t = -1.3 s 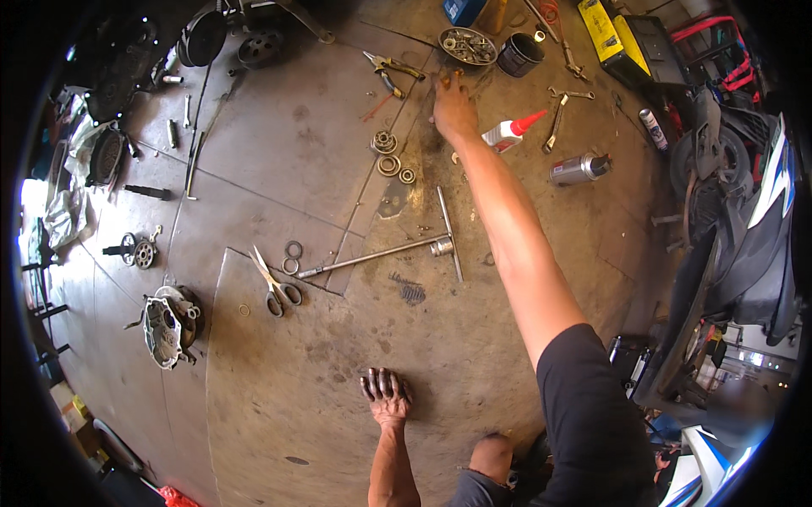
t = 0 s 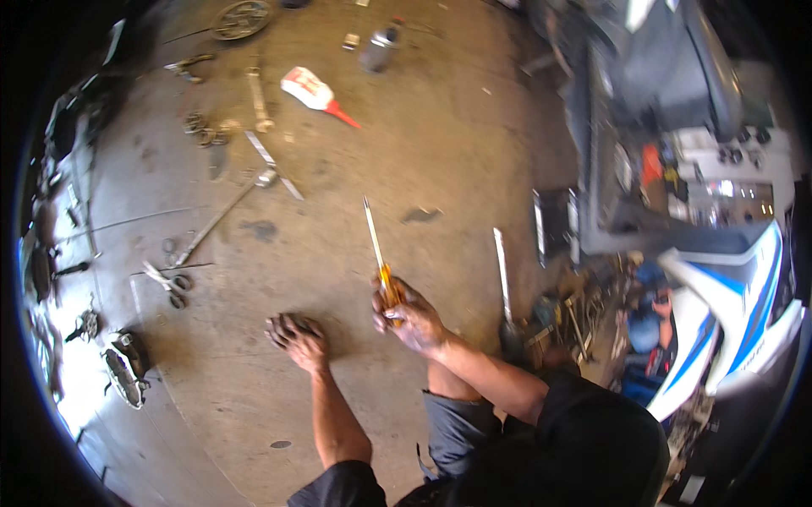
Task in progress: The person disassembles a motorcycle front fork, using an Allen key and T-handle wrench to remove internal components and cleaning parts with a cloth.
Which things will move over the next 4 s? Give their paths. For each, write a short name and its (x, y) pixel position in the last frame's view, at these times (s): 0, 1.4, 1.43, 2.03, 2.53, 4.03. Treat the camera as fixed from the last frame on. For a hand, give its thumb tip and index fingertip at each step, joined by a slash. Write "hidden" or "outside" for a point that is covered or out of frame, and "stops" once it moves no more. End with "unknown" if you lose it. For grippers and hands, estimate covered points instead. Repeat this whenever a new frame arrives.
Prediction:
yellow-handled screwdriver: (382, 264) hidden hidden hidden (604, 456) hidden
black fork outer tube: hidden (482, 343) (482, 343) (482, 343) (482, 343) (518, 355)
left hand: (305, 321)/(286, 313) (496, 394)/(501, 383) (497, 391)/(503, 380) (522, 379)/(513, 380) (510, 387)/(521, 378) (549, 365)/(537, 356)
right hand: (391, 301)/(378, 282) (511, 391)/(509, 390) (513, 386)/(511, 385) (518, 385)/(515, 385) (598, 457)/(597, 456) (521, 436)/(518, 431)

